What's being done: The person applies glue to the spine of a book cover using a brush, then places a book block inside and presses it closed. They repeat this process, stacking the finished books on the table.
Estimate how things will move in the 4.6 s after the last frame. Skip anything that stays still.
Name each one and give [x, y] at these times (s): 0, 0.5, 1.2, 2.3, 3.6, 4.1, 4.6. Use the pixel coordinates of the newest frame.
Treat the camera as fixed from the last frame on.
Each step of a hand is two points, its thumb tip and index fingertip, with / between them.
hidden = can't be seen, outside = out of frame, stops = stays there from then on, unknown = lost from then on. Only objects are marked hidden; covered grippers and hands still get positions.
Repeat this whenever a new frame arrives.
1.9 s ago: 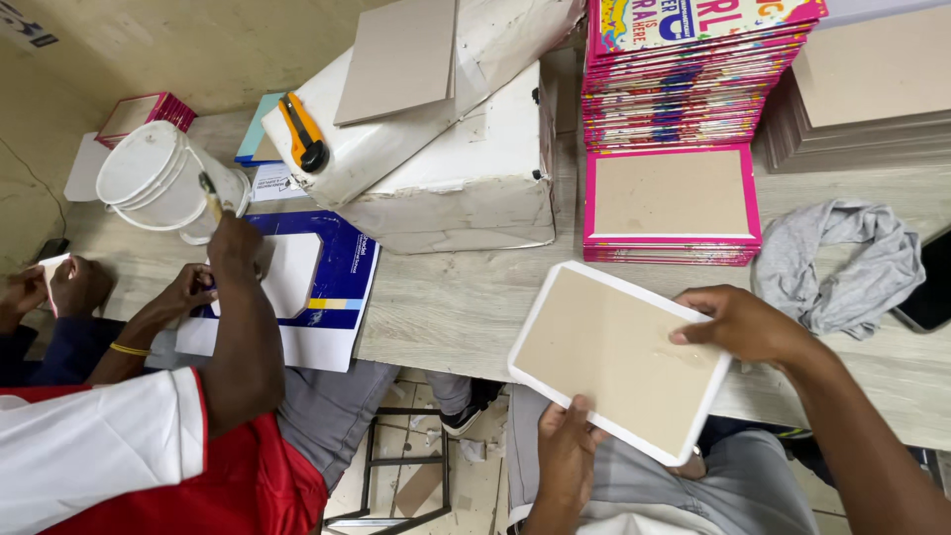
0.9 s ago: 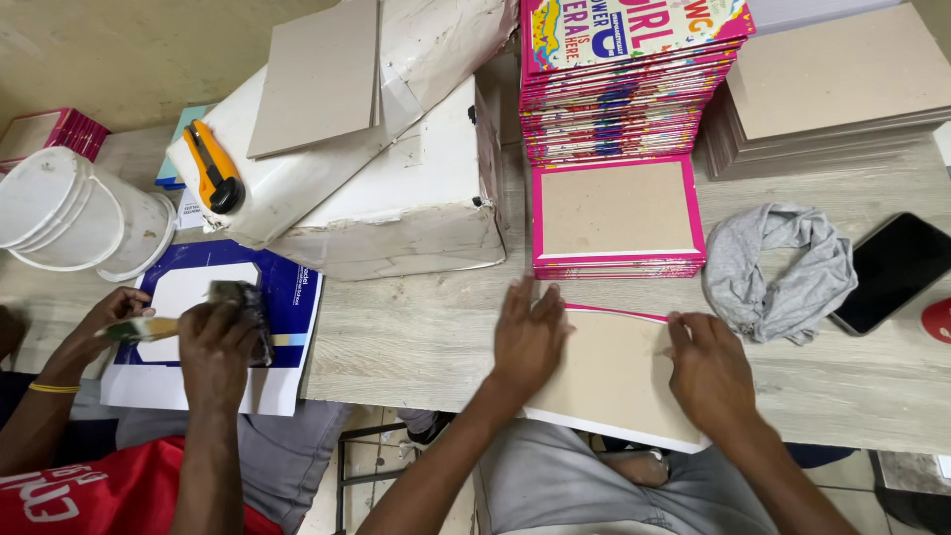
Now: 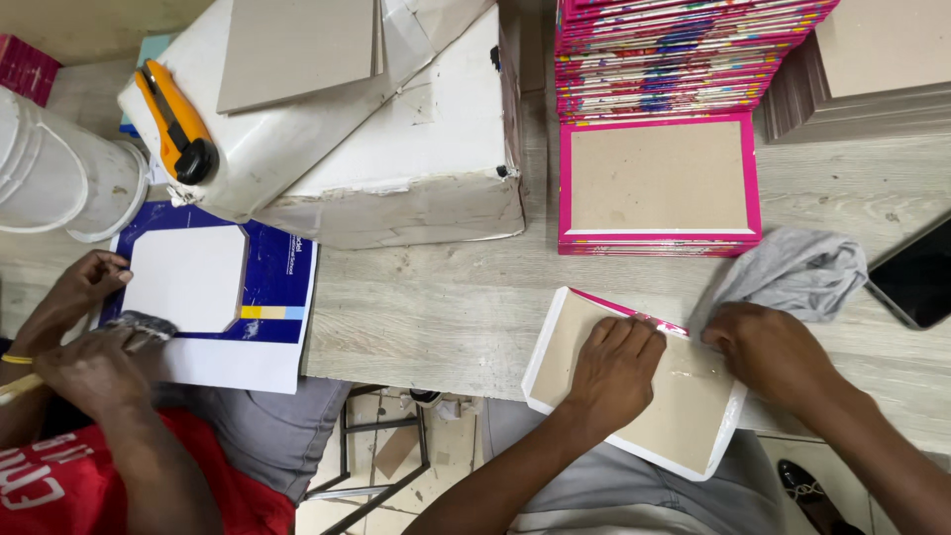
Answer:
pink-edged book cover board: [639, 383] [643, 395] [653, 402] [653, 403] [666, 403] [657, 374] [653, 400]
grey cloth rag: [785, 278] [770, 298] [741, 304] [847, 339] [881, 328] stops
left hand: [635, 356]/[657, 341] [664, 370]/[630, 303] [611, 359]/[624, 333] [616, 373]/[626, 340] [605, 363]/[611, 339] [623, 329]/[612, 288] [661, 370]/[683, 344]
right hand: [722, 349]/[706, 355] [725, 382]/[697, 360] [661, 330]/[647, 329] [782, 390]/[758, 385] [702, 368]/[694, 327] [719, 368]/[715, 323] [737, 289]/[733, 281]

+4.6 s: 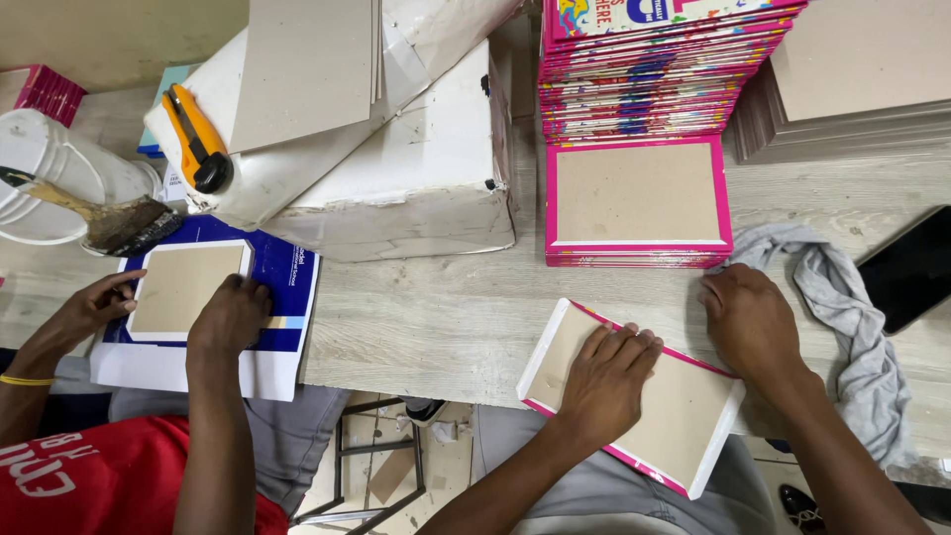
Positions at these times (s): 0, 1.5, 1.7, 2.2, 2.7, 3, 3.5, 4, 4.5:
pink-edged book cover board: [633, 397] [635, 399] [636, 388] [636, 401] [634, 404] [632, 402] [634, 405] [645, 412] [733, 501]
grey cloth rag: [840, 320] [808, 371] [840, 367] [784, 399] [770, 367] [789, 441] [887, 432] hidden hidden
left hand: [639, 368]/[658, 342] [627, 370]/[644, 336] [626, 369]/[636, 328] [632, 372]/[601, 340] [625, 369]/[597, 341] [625, 369]/[597, 337] [597, 433]/[610, 462] [571, 430]/[581, 401] [634, 416]/[639, 423]
right hand: [709, 291]/[706, 284] [682, 347]/[681, 358] [712, 361]/[708, 374] [594, 305]/[581, 313] [706, 357]/[704, 368] [784, 376]/[768, 377] [831, 234]/[860, 163] [639, 337]/[639, 368] [661, 416]/[665, 434]

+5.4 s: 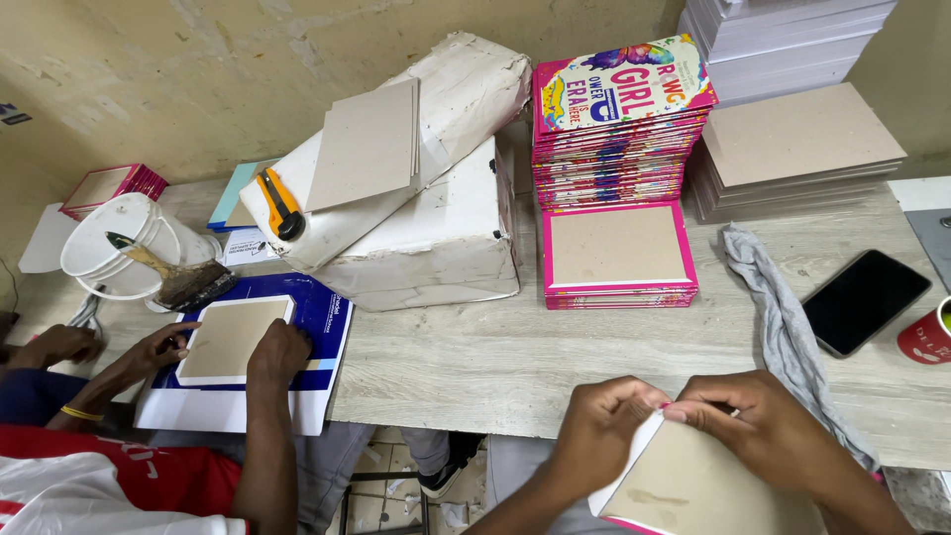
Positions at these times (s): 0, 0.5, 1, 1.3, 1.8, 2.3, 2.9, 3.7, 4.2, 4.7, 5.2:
pink-edged book cover board: [706, 479] [678, 413] [642, 440] [627, 467] [614, 456] [620, 417] [631, 400] [576, 406] [566, 401] [568, 403] [560, 405]
grey cloth rag: [785, 330] [785, 330] [785, 330] [785, 330] [785, 330] [785, 330] [785, 330] [785, 330] [661, 306] [634, 295] [631, 301]
left hand: [647, 389]/[666, 409] [590, 394]/[616, 395] [634, 409]/[634, 405] [638, 415]/[629, 418] [613, 372]/[581, 397] [566, 335]/[548, 376] [598, 352]/[598, 320] [611, 370]/[629, 347] [591, 381]/[609, 373] [590, 383]/[603, 380] [585, 382]/[600, 382]
right hand: [673, 406]/[678, 430] [764, 350]/[748, 346] [640, 407]/[627, 400] [654, 411]/[655, 412] [663, 403]/[636, 367] [715, 392]/[698, 421] [679, 323]/[669, 324] [636, 409]/[650, 382] [627, 350]/[619, 349] [611, 346]/[610, 350] [614, 342]/[615, 347]

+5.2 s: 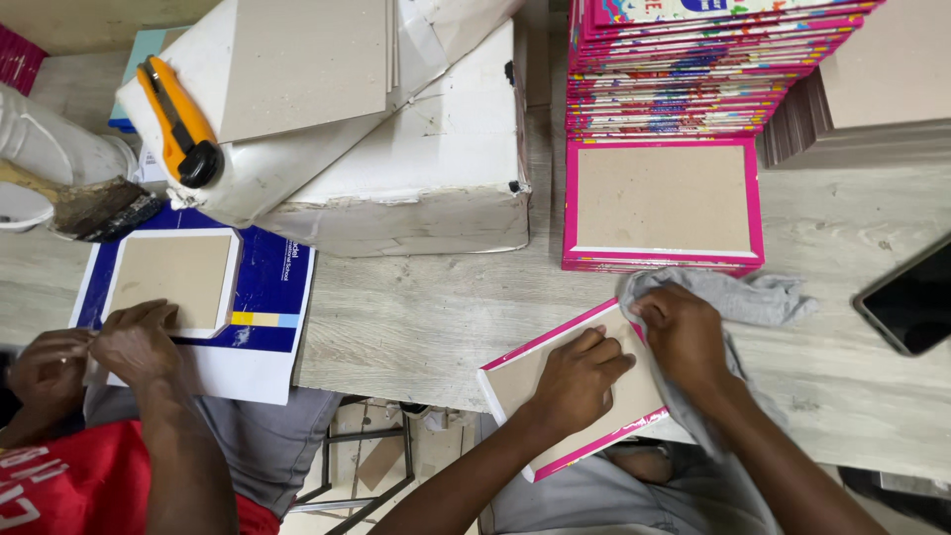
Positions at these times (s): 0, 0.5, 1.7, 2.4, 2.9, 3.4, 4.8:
pink-edged book cover board: [576, 389] [574, 388] [680, 455] outside outside outside outside
grey cloth rag: [721, 312] [737, 335] [864, 349] stops
left hand: [610, 366]/[627, 366] [610, 371]/[627, 369] [570, 472]/[571, 470] [642, 489]/[658, 493] [673, 460]/[659, 481] [704, 489]/[714, 500] [682, 495]/[665, 504]
right hand: [646, 313]/[646, 319] [646, 330]/[648, 336] [611, 419]/[622, 440] [665, 474]/[666, 478] [685, 463]/[685, 468] [698, 485]/[727, 524] [702, 493]/[697, 492]

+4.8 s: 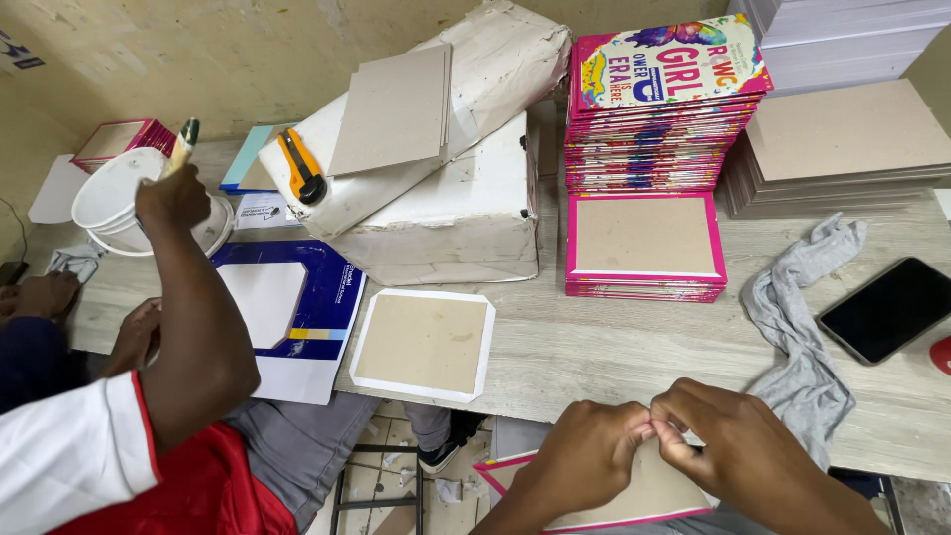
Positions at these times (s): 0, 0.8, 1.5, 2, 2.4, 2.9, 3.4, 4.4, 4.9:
pink-edged book cover board: [617, 483] [613, 446] [622, 419] [633, 413] [601, 416] [603, 419] [604, 414] [609, 441] [599, 464]
grey cloth rag: [795, 334] [795, 334] [795, 334] [795, 334] [795, 334] [717, 272] [701, 248] [734, 287] [734, 287]
left hand: [648, 429]/[637, 442] [562, 366]/[544, 398] [609, 366]/[606, 333] [639, 364]/[628, 327] [631, 379]/[642, 351] [616, 378]/[619, 376] [598, 384]/[619, 365] [573, 441]/[547, 417] [566, 388]/[548, 420]
right hand: [666, 432]/[662, 431] [723, 405]/[689, 425] [689, 364]/[683, 359] [654, 382]/[676, 349] [684, 434]/[696, 395] [615, 341]/[608, 341] [625, 338]/[616, 342] [670, 393]/[669, 384] [643, 430]/[653, 458]

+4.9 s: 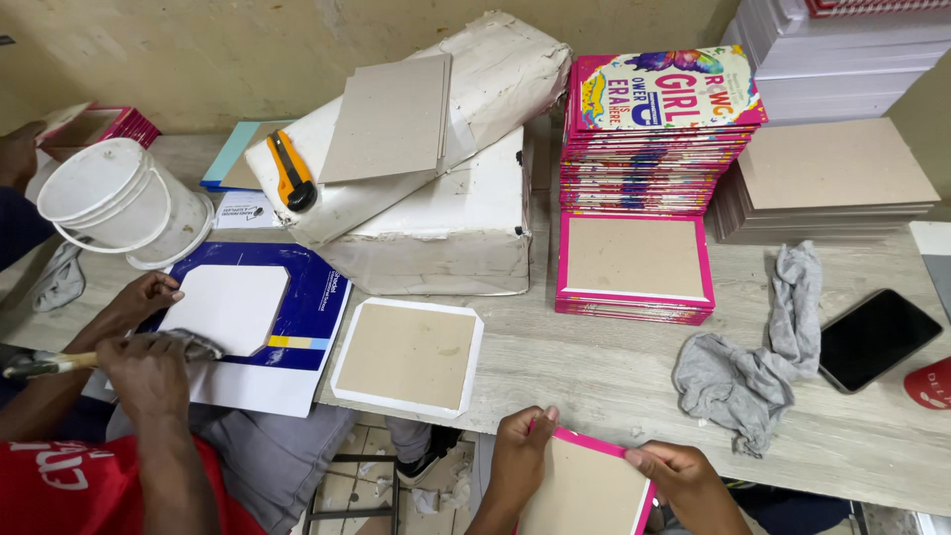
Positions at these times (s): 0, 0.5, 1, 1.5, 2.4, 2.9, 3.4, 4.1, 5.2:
pink-edged book cover board: [584, 487] [577, 463] [645, 260] [635, 262] [650, 273] [658, 304] [660, 306] [661, 314] [650, 306]
short stack of pink book covers: [635, 266] [635, 266] [635, 266] [635, 274] [648, 286] [668, 278] [664, 276] [666, 285] [657, 282]
left hand: [553, 409]/[535, 441] [507, 399]/[533, 389] [568, 301]/[551, 282] [596, 241]/[571, 221] [604, 223]/[598, 244] [611, 282]/[603, 229] [585, 257]/[574, 220] [615, 282]/[582, 238] [593, 315]/[582, 253]

